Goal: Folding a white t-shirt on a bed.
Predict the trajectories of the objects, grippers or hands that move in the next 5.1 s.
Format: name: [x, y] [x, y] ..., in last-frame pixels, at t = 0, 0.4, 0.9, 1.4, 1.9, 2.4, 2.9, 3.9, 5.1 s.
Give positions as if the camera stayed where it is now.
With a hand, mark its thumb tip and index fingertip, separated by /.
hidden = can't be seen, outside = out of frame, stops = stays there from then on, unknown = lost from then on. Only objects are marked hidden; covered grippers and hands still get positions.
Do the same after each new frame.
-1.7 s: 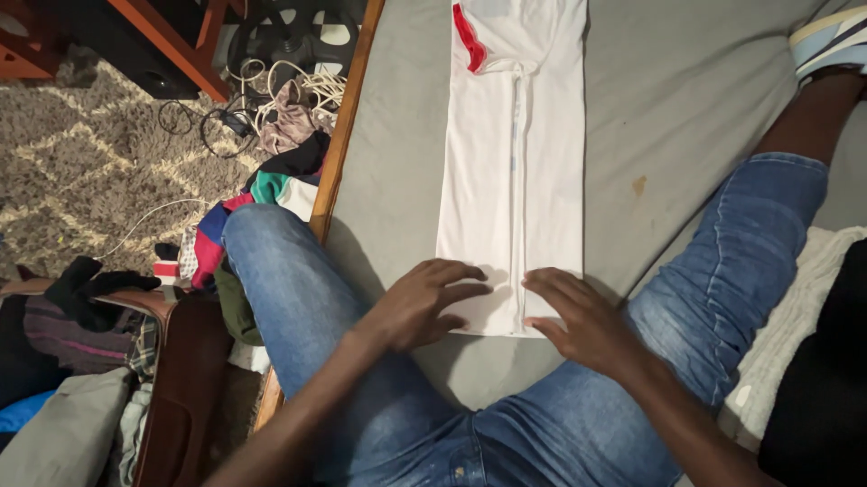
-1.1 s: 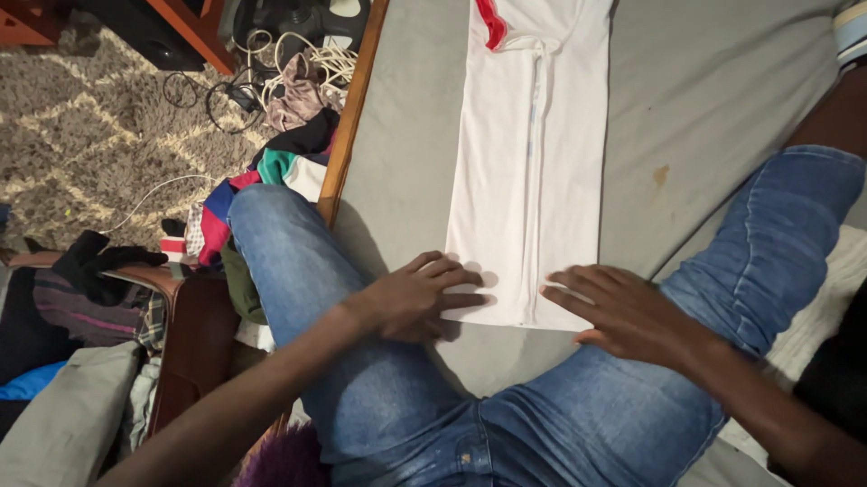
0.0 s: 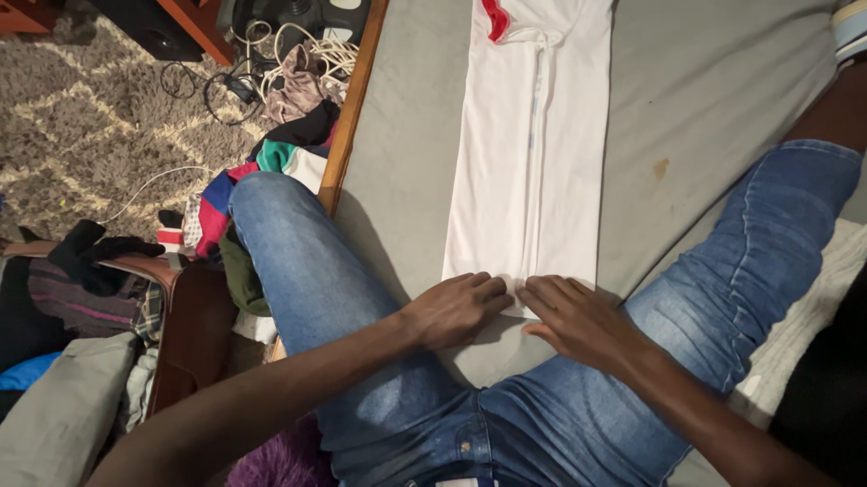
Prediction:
white t-shirt with red trim: [531, 133] [529, 130] [528, 129] [528, 122] [534, 103] [534, 96] [534, 95] stops
left hand: [481, 329]/[511, 294] [480, 321]/[508, 290] [487, 313]/[507, 291] [471, 317]/[497, 284] [480, 252]/[488, 233] [479, 181]/[476, 169] [481, 176]/[475, 165] [469, 157]/[459, 152] [468, 154]/[459, 147]
right hand: [527, 337]/[521, 291] [551, 321]/[520, 290] [552, 319]/[522, 291] [551, 311]/[523, 286] [563, 256]/[541, 246] [559, 194]/[535, 187] [561, 192]/[549, 176] [594, 188]/[595, 185] [593, 178]/[605, 179]

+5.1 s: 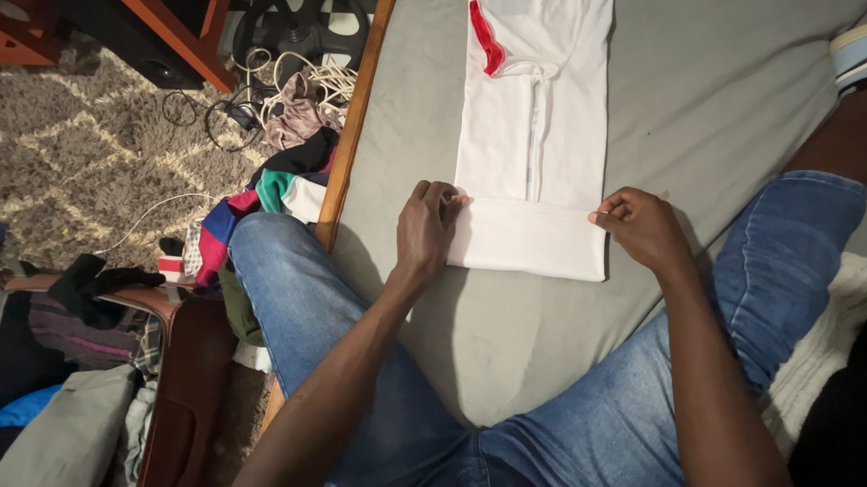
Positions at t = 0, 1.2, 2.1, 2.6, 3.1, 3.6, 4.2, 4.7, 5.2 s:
left hand: [462, 200]/[453, 192] [507, 238]/[486, 197] [515, 259]/[505, 213] [500, 245]/[484, 205] [498, 244]/[476, 202] [498, 242]/[470, 200] [511, 246]/[490, 201] [508, 250]/[484, 203] [497, 281]/[498, 242]
right hand: [590, 217]/[602, 218] [552, 240]/[580, 202] [517, 255]/[531, 211] [507, 263]/[522, 216] [527, 251]/[548, 206] [552, 243]/[586, 203] [529, 248]/[549, 203] [521, 257]/[543, 209] [525, 286]/[530, 237]

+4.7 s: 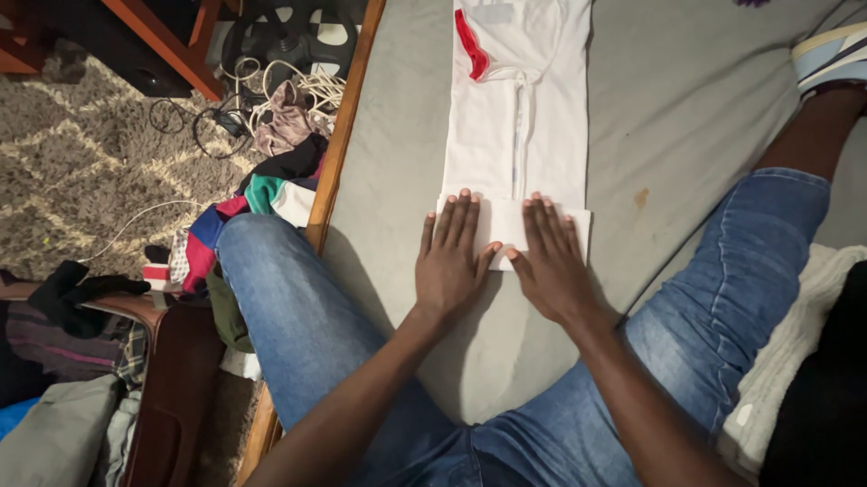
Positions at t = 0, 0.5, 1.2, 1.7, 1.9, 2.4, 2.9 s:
white t-shirt with red trim: [518, 131] [516, 132] [514, 129] [516, 128] [510, 125] [513, 128] [509, 161]
left hand: [496, 244]/[472, 199] [485, 274]/[486, 236] [484, 263]/[498, 244] [442, 264]/[462, 217] [434, 238]/[449, 196] [427, 244]/[457, 216] [408, 296]/[444, 271]
right hand: [508, 251]/[530, 203] [513, 278]/[517, 231] [558, 261]/[542, 221] [585, 260]/[559, 216] [590, 252]/[565, 208] [600, 264]/[560, 223] [581, 297]/[569, 277]

